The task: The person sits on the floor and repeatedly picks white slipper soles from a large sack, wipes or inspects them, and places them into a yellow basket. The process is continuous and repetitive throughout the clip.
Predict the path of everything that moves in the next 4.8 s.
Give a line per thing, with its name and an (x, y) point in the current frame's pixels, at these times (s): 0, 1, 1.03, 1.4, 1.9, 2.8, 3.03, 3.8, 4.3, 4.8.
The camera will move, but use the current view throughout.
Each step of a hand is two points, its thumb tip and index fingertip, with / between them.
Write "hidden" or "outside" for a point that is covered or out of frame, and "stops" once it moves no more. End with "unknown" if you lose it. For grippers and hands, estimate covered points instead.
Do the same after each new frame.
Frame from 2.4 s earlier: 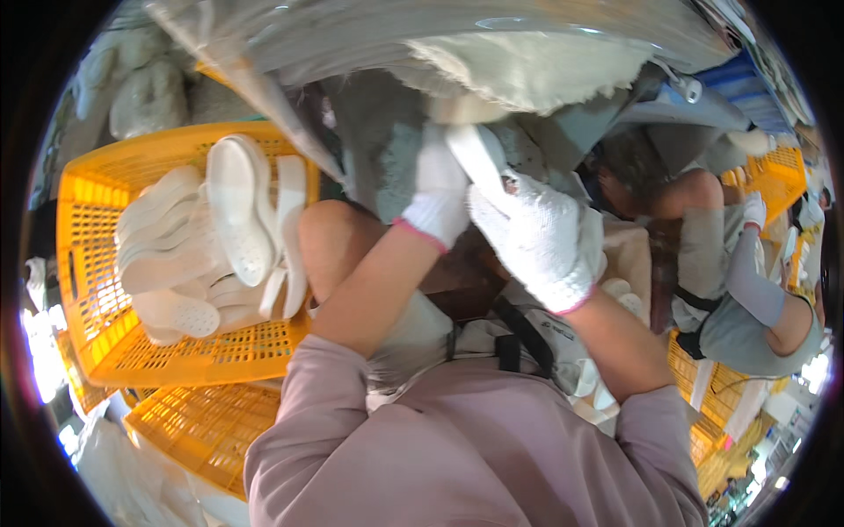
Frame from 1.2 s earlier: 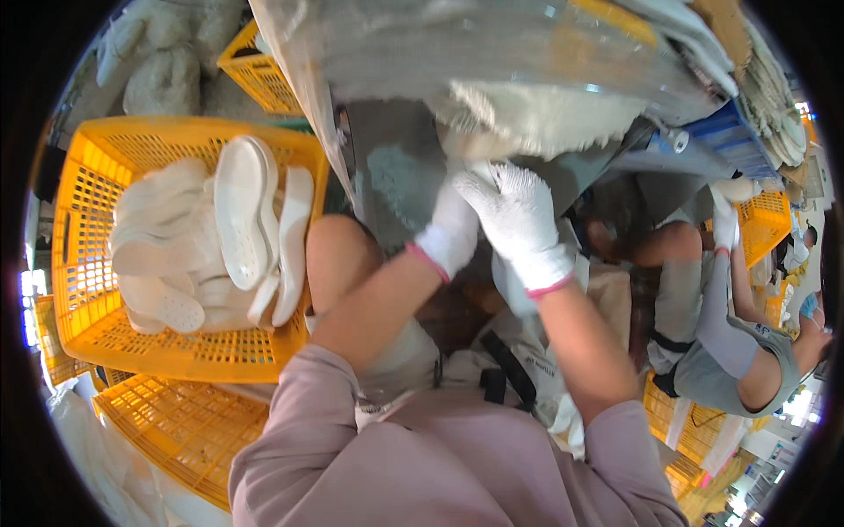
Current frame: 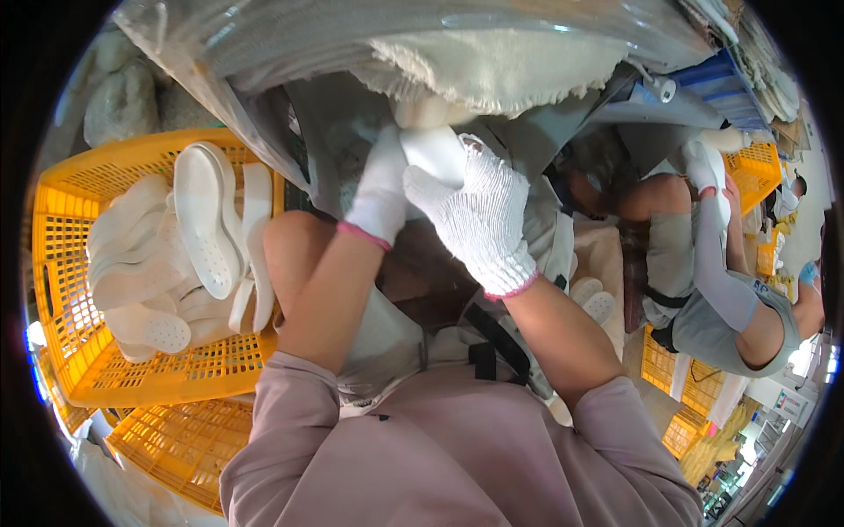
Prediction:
white slipper sole: (435, 155) (463, 199) (468, 210) (485, 206) hidden hidden hidden hidden hidden hidden
white slipper sole: (203, 220) (203, 220) (203, 220) (203, 220) (207, 221) (568, 206) (494, 123) (491, 110) (521, 150) (443, 153)
left hand: (407, 121)/(425, 126) (414, 115)/(455, 114) (420, 119)/(461, 118) (414, 131)/(442, 118) (219, 230)/(199, 216) (520, 132)/(525, 126) (439, 101)/(437, 113) (458, 96)/(448, 100) (508, 127)/(509, 126) (417, 119)/(446, 115)
right hand: (417, 182)/(441, 162) (442, 247)/(442, 206) (452, 264)/(455, 214) (519, 253)/(522, 222) (600, 304)/(608, 285) (574, 275)/(604, 238) (537, 150)/(548, 139) (539, 118)/(552, 106) (522, 210)/(516, 163) (447, 197)/(451, 184)

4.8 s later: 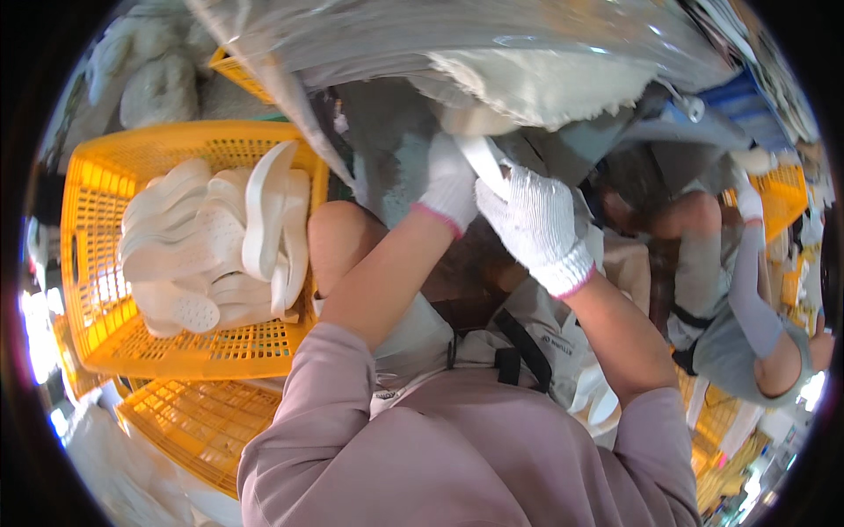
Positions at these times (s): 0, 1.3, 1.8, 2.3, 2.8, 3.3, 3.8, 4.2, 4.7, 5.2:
white slipper sole: (483, 161) (480, 171) (477, 160) (502, 220) (499, 210) (512, 228) (553, 252) (502, 233) (481, 202) (590, 243)
left hand: (459, 127)/(486, 125) (437, 113)/(492, 117) (449, 130)/(473, 131) (455, 136)/(486, 133) (448, 138)/(492, 139) (458, 137)/(487, 131) (470, 158)/(524, 163) (430, 135)/(470, 125) (427, 132)/(462, 125) (387, 199)/(377, 186)
right hand: (485, 203)/(490, 191) (459, 193)/(480, 163) (458, 187)/(486, 163) (469, 202)/(469, 165) (504, 283)/(504, 228) (543, 273)/(552, 249) (565, 271)/(568, 235) (507, 217)/(512, 178) (495, 190)/(489, 162) (610, 277)/(614, 237)

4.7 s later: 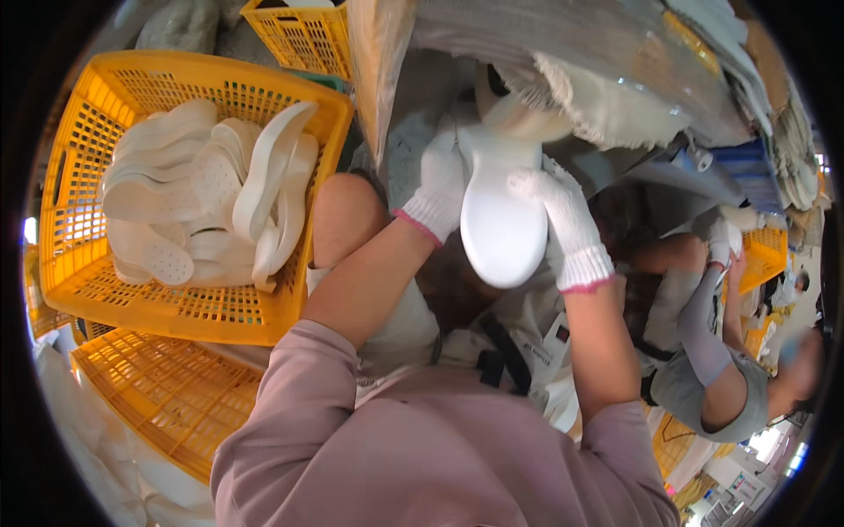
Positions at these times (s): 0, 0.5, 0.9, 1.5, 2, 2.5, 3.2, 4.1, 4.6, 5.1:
white slipper sole: (501, 200) (588, 261) hidden hidden hidden hidden hidden hidden hidden hidden
white slipper sole: (268, 169) (268, 169) (200, 204) (585, 246) (506, 160) (598, 180) (552, 193) (509, 156) (505, 219) (499, 166)
left hand: (458, 123)/(491, 125) (407, 178)/(398, 163) (182, 187)/(196, 174) (582, 188)/(581, 182) (463, 161)/(443, 138) (587, 145)/(572, 146) (564, 176)/(558, 171) (518, 168)/(512, 148) (478, 124)/(518, 128) (475, 121)/(501, 123)
right hand: (520, 191)/(514, 165) (599, 296)/(606, 261) (593, 324)/(598, 308) (586, 324)/(616, 302) (574, 160)/(583, 156) (616, 216)/(640, 189) (572, 195)/(598, 164) (496, 173)/(507, 163) (487, 253)/(505, 223) (489, 190)/(511, 166)

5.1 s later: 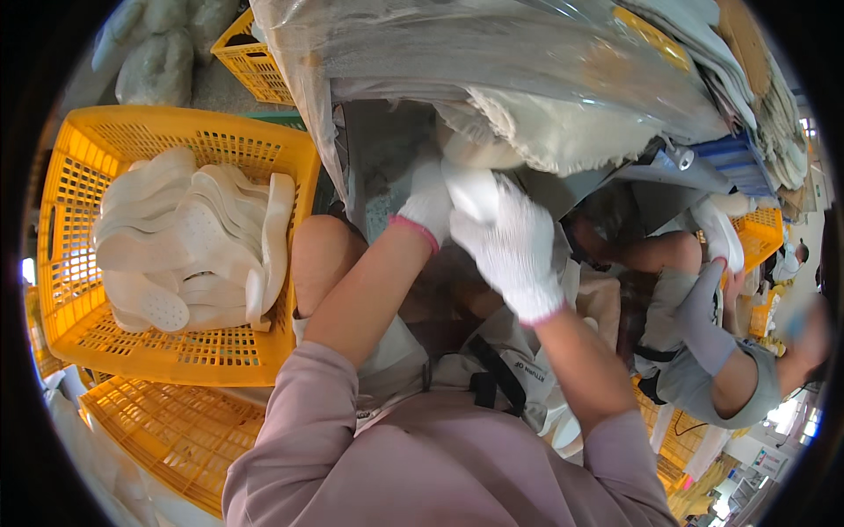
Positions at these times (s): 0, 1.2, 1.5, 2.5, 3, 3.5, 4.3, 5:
white slipper sole: (472, 191) (484, 219) (496, 255) hidden hidden hidden hidden hidden
white slipper sole: (277, 240) (277, 240) (277, 240) (176, 270) (564, 262) (524, 169) (556, 165) (549, 201)
left hand: (445, 146)/(472, 145) (437, 136)/(484, 146) (443, 167)/(475, 160) (192, 269)/(216, 238) (546, 224)/(549, 221) (480, 139)/(483, 145) (533, 134)/(538, 141) (535, 174)/(534, 173)
right hand: (458, 223)/(479, 196) (484, 268)/(487, 238) (511, 324)/(514, 297) (518, 350)/(527, 317) (592, 339)/(604, 305) (546, 203)/(564, 198) (583, 193)/(603, 180) (559, 258)/(557, 222)

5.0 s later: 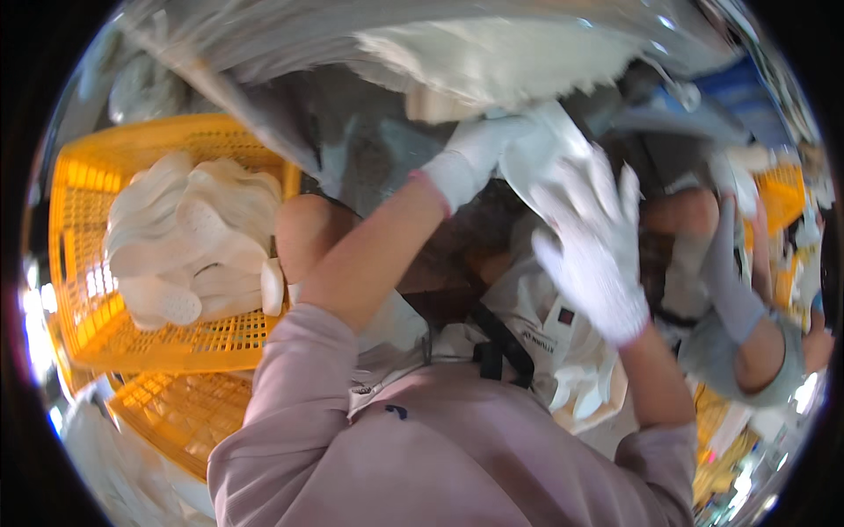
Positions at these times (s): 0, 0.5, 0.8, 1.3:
white slipper sole: (541, 155) (459, 147) (457, 149) (465, 148)
left hand: (524, 128)/(527, 127) (419, 102)/(465, 101) (441, 108)/(472, 106) (465, 146)/(461, 136)
right hand: (554, 217)/(547, 177) (463, 177)/(464, 161) (448, 164)/(451, 147) (451, 169)/(468, 166)

